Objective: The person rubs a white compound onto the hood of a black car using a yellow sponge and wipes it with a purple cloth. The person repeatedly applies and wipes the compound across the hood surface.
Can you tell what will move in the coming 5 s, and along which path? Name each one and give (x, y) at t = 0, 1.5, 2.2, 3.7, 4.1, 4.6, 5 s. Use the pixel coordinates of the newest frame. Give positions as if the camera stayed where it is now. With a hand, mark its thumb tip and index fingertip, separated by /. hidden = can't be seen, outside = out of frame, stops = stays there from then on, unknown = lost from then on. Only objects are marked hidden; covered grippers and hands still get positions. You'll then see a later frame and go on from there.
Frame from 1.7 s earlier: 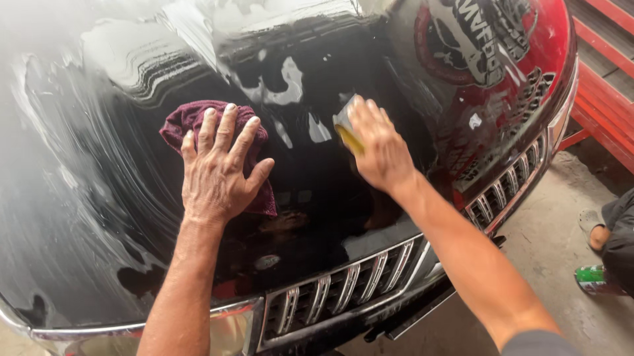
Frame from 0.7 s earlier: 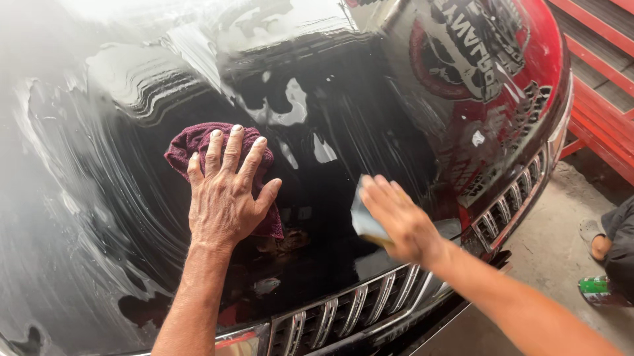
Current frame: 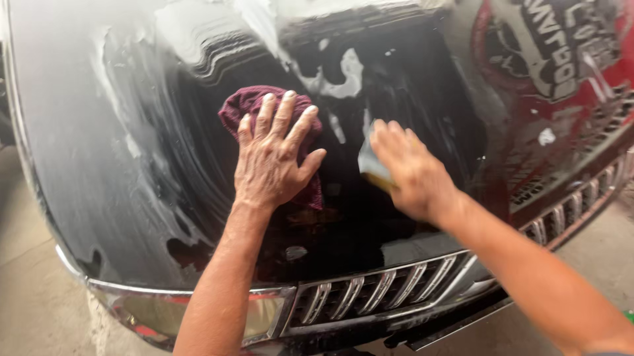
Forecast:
purple cloth: (274, 133) (232, 164) (180, 146) (181, 151) (181, 151) (180, 152) (184, 157)
yellow and grey sponge pad: (376, 162) (328, 209) (324, 242) (279, 56) (306, 100) (305, 129) (253, 16)
left hand: (321, 154)/(311, 109) (262, 170)/(261, 135) (207, 143)/(189, 106) (215, 150)/(193, 112) stops
right hand: (377, 176)/(379, 140) (332, 217)/(321, 180) (330, 251)/(318, 218) (271, 63)/(267, 33) (312, 111)/(302, 82) (302, 137)/(292, 105) (242, 23)/(242, 0)

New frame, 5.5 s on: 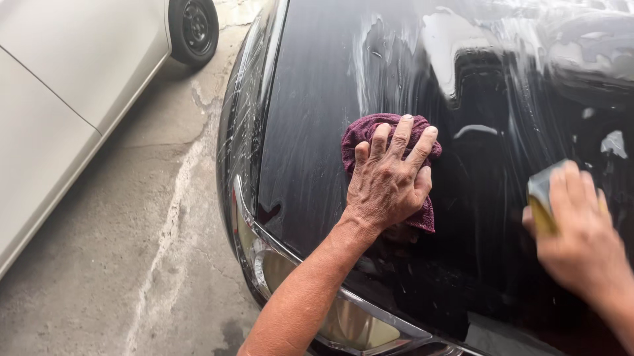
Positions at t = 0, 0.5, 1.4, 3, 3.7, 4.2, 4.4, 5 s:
purple cloth: (392, 161) (392, 160) (383, 159) (616, 298) stops
yellow and grey sponge pad: (547, 198) (524, 163) (597, 328) outside (357, 260) (370, 252) (366, 267) (329, 238)
left hand: (420, 170)/(432, 130) (422, 172)/(433, 130) (413, 173)/(409, 134) (533, 326)/(532, 267) (286, 311)/(271, 280) (229, 300)/(219, 272) (238, 295)/(230, 266) (229, 294)/(219, 270)
right hand: (531, 216)/(560, 175) (513, 174)/(525, 139) (563, 320)/(626, 302) outside (355, 270)/(362, 234) (383, 262)/(368, 229) (364, 282)/(362, 245) (325, 244)/(328, 207)

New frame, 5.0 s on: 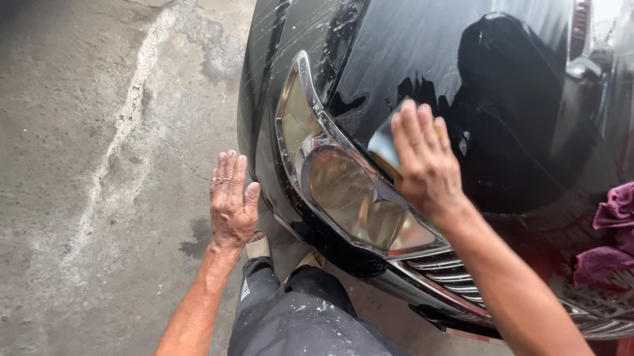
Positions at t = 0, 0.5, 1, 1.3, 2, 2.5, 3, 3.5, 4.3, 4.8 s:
yellow and grey sponge pad: (392, 142) (400, 88) (409, 41) (401, 73) (360, 101) (364, 73) (387, 18) (394, 34) (422, 18) (436, 1)
left hand: (259, 182)/(246, 156) (251, 198)/(239, 175) (250, 207)/(239, 187) (256, 208)/(246, 189) (270, 209)/(261, 189) (268, 210)/(261, 190) (259, 211)/(251, 191) (265, 210)/(259, 189) (273, 210)/(267, 188) (281, 199)/(274, 176)
right hand: (385, 148)/(403, 109) (399, 95)/(409, 54) (406, 60)/(419, 17) (392, 69)/(414, 36) (352, 86)/(375, 47) (353, 79)/(366, 40) (384, 19)/outside (388, 54)/(412, 12) (415, 20)/outside (430, 3)/outside

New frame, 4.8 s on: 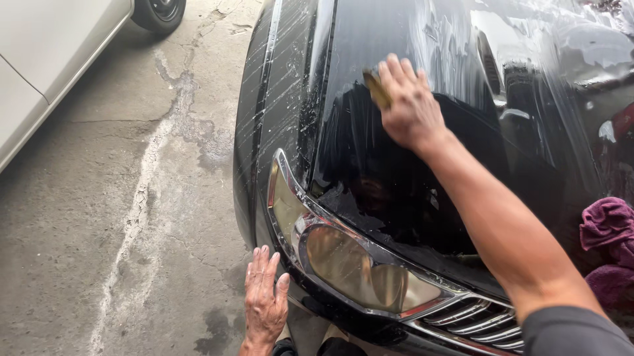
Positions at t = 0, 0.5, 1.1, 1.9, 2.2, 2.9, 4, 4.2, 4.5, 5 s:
purple cloth: (611, 247) (611, 247) (611, 247) (611, 247) (611, 247) (574, 163) (393, 156) (397, 207) (541, 200) (541, 186)
yellow and grey sponge pad: (378, 87) (401, 229) (505, 263) (475, 294) (483, 286) (283, 296) (260, 257) (281, 256) (347, 227) (390, 215)
left hand: (285, 277)/(275, 256) (345, 205)/(336, 174) (449, 251)/(412, 204) (496, 308)/(477, 240) (480, 291)/(462, 246) (280, 302)/(276, 284) (257, 267)/(263, 273) (282, 271)/(283, 263) (361, 238)/(350, 212) (413, 230)/(382, 210)
right hand: (374, 90)/(383, 64) (398, 241)/(398, 211) (495, 273)/(488, 246) (478, 287)/(467, 273) (511, 293)/(516, 258) (528, 164)/(540, 130) (362, 211)/(348, 170) (383, 255)/(363, 232) (503, 224)/(501, 201) (525, 190)/(527, 167)

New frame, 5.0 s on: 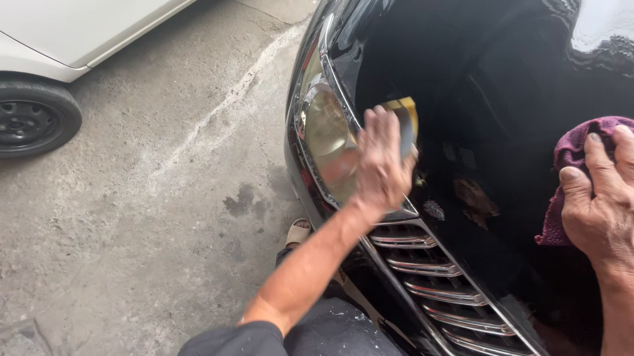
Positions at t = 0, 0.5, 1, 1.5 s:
purple cloth: (592, 173) (616, 171) (617, 168) (577, 183)
yellow and grey sponge pad: (398, 127) (393, 134) (371, 88) (355, 51)
left hand: (414, 155)/(392, 117) (412, 148)/(381, 113) (387, 106)/(361, 78) (368, 64)/(342, 45)
right hand: (566, 167)/(590, 146) (553, 171)/(576, 144) (551, 166)/(576, 144) (574, 177)/(585, 167)

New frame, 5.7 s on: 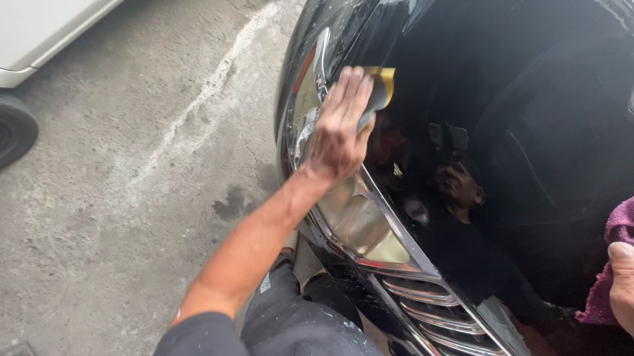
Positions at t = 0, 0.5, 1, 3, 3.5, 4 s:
purple cloth: (616, 257) (619, 280) (622, 288) hidden hidden (602, 240)
yellow and grey sponge pad: (374, 95) (376, 87) (412, 154) hidden hidden (388, 118)
left hand: (374, 109)/(372, 71) (382, 101)/(378, 55) (394, 174)/(397, 125) unknown
right hand: (610, 256)/(610, 263) (615, 265)/(618, 274) (620, 261)/(621, 270) unknown

